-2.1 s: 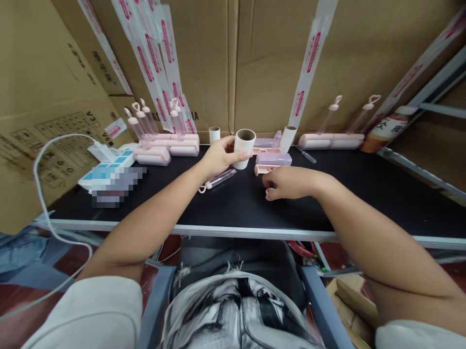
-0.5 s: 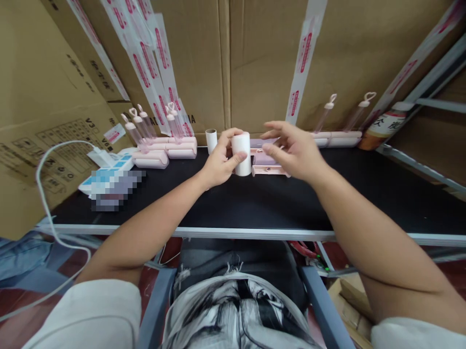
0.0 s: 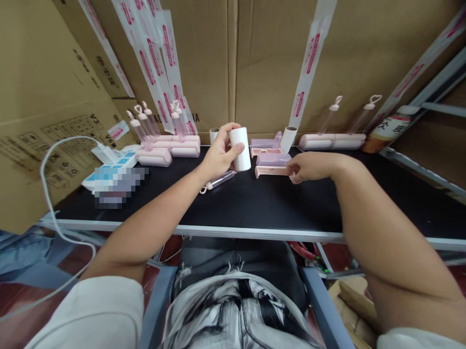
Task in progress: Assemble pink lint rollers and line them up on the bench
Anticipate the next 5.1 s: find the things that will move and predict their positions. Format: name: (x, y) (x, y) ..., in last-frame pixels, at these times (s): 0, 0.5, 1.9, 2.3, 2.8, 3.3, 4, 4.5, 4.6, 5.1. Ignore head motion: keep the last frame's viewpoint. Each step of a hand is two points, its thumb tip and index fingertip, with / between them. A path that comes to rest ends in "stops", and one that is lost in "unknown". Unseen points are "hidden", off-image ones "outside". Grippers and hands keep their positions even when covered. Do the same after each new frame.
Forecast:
white adhesive roll: (240, 148) (242, 157) (246, 164) (247, 162) (250, 164) (248, 165) (244, 152) (244, 154) (249, 157) (272, 133)
pink roller frame: (274, 171) (254, 179) (254, 178) (250, 177) (254, 174) (251, 174) (251, 158) (247, 165) (249, 168) (268, 148)
round pink end cap: hidden hidden hidden hidden hidden hidden (254, 146) (257, 147) (262, 152) hidden
left hand: (248, 144)/(239, 129) (252, 150)/(245, 137) (256, 171)/(254, 147) (245, 182)/(259, 147) (256, 176)/(263, 154) (252, 175)/(261, 155) (250, 163)/(250, 136) (249, 169)/(245, 145) (252, 173)/(249, 148) (226, 169)/(211, 167)
right hand: (294, 182)/(292, 178) (267, 170)/(269, 171) (260, 153)/(264, 164) (261, 150)/(258, 161) (257, 163)/(260, 164) (253, 163)/(260, 162) (260, 154)/(263, 144) (256, 161)/(256, 145) (251, 168)/(253, 149) (274, 136)/(288, 135)

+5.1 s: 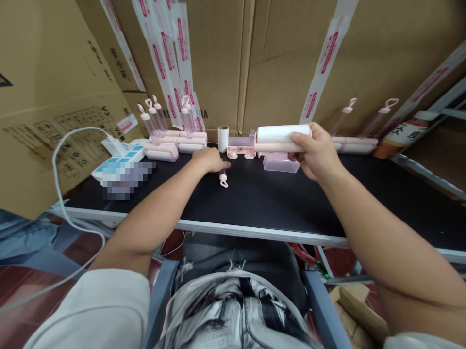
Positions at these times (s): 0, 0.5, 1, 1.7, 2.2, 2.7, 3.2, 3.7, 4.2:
white adhesive roll: (283, 133) (284, 128) (282, 128) (284, 127) (285, 126) (284, 128) (280, 130) (276, 133) (279, 124)
pink roller frame: (280, 147) (274, 136) (272, 137) (272, 136) (271, 134) (269, 136) (265, 138) (263, 140) (264, 133)
clear handle with heart loop: (222, 174) (252, 155) (249, 156) (249, 162) (251, 156) (250, 154) (253, 154) (253, 153) (247, 150)
left hand: (232, 167)/(217, 164) (258, 165)/(252, 157) (263, 157)/(258, 157) (263, 143)/(260, 157) (261, 142)/(266, 141) (260, 142)/(266, 142) (258, 143)/(263, 149) (261, 142)/(256, 155) (257, 135)/(256, 146)
right hand: (285, 135)/(299, 135) (282, 139)/(291, 132) (281, 140)/(281, 132) (282, 144)/(285, 130) (282, 147)/(287, 129) (277, 148)/(285, 129) (272, 148)/(279, 131) (271, 148)/(278, 136) (292, 134)/(282, 126)

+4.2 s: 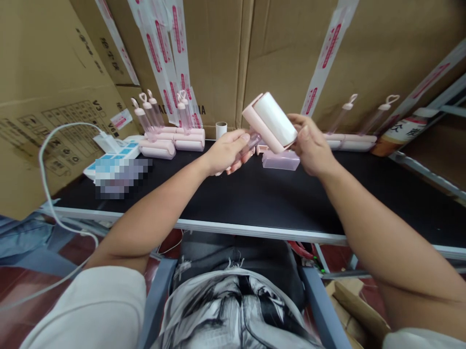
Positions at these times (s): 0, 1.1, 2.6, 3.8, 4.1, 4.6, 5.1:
white adhesive roll: (278, 120) (267, 148) hidden hidden hidden hidden hidden
pink roller frame: (263, 129) (256, 153) (250, 141) (183, 147) stops
clear handle with heart loop: (247, 146) (233, 158) (230, 112) (179, 117) (181, 126) stops
translucent purple roller cover: (280, 161) (289, 143) (257, 151) (185, 155) stops
left hand: (256, 131)/(255, 143) (249, 164)/(240, 168) (252, 129)/(239, 132) (188, 125)/(171, 106) (223, 130)/(227, 122) (233, 149)/(228, 149) (238, 142)/(234, 144)
right hand: (292, 130)/(281, 123) (279, 132)/(284, 144) (258, 153)/(266, 145) (275, 144)/(278, 140) (269, 147)/(267, 143) (247, 150)/(242, 132) (263, 134)/(260, 114)

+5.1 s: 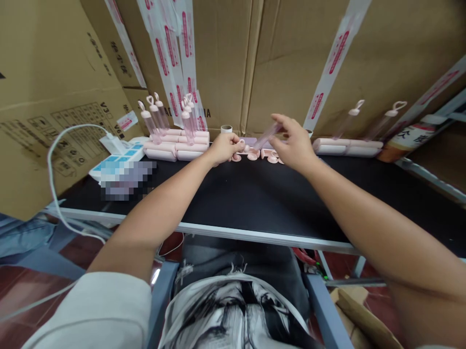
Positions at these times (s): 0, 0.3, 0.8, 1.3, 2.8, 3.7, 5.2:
clear handle tube: (267, 137) (285, 140) (279, 142) (268, 158) (265, 155) (251, 175) (258, 180)
pink heart loop cap: (241, 144) (252, 148) (251, 144) (247, 151) (249, 148) hidden (237, 179)
round pink end cap: (253, 156) (253, 156) (253, 156) (253, 156) (253, 156) (253, 156) (252, 167)
left hand: (243, 145)/(239, 147) (261, 154)/(239, 149) (260, 144)/(242, 148) (260, 161)/(254, 152) (268, 152)/(254, 151) (246, 178)/(244, 176) (232, 152)/(237, 141)
right hand: (269, 138)/(267, 118) (284, 136)/(291, 122) (278, 141)/(288, 135) (263, 165)/(257, 154) (261, 159)/(254, 150) (252, 178)/(253, 177) (253, 165)/(249, 165)

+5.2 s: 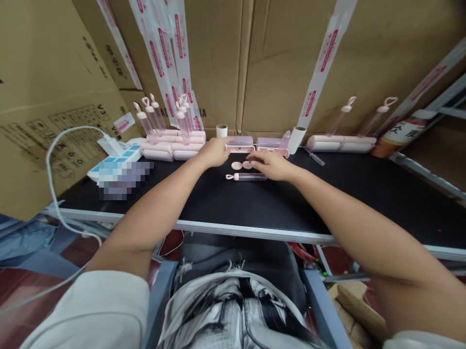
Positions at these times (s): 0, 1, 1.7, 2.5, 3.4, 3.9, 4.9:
white adhesive roll: (222, 132) (265, 140) (263, 146) (249, 155) (240, 144) (233, 137) (247, 153)
round pink end cap: (248, 165) (247, 165) (247, 165) (247, 165) (247, 165) (254, 168) (259, 152)
left hand: (228, 151)/(233, 140) (244, 150)/(241, 145) (237, 154)/(229, 151) (227, 117)/(250, 142) (233, 132)/(233, 132) (225, 129)/(226, 131) (242, 145)/(239, 143)
right hand: (249, 163)/(245, 163) (258, 148)/(267, 130) (259, 153)/(264, 142) (246, 166)/(250, 152) (263, 135)/(250, 146) (251, 168)/(259, 173) (261, 132)/(258, 146)

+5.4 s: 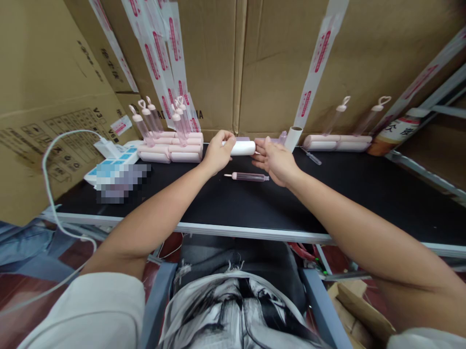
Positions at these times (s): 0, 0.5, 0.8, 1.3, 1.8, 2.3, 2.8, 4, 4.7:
white adhesive roll: (242, 148) (258, 142) (276, 134) (278, 132) (274, 135) (268, 138) (258, 147) (251, 171) (246, 177)
round pink end cap: (262, 144) (272, 130) (288, 123) (292, 120) (286, 124) (288, 126) (272, 133) hidden hidden
pink roller frame: hidden hidden (244, 150) (237, 151) (234, 160) (232, 130) (250, 129) (238, 167) (234, 174)
left hand: (234, 139)/(234, 140) (243, 130)/(251, 133) (232, 155)/(240, 145) (230, 156)/(232, 148) (227, 161)/(223, 159) (233, 124)/(237, 130) (246, 123)/(262, 129) (256, 150)/(256, 149) (250, 173)/(254, 155)
right hand: (260, 132)/(251, 143) (274, 124)/(248, 140) (289, 116)/(274, 127) (294, 116)/(278, 125) (287, 120)/(272, 128) (294, 116)/(263, 130) (279, 122)/(251, 138) (254, 143)/(238, 165) (249, 145)/(226, 169)

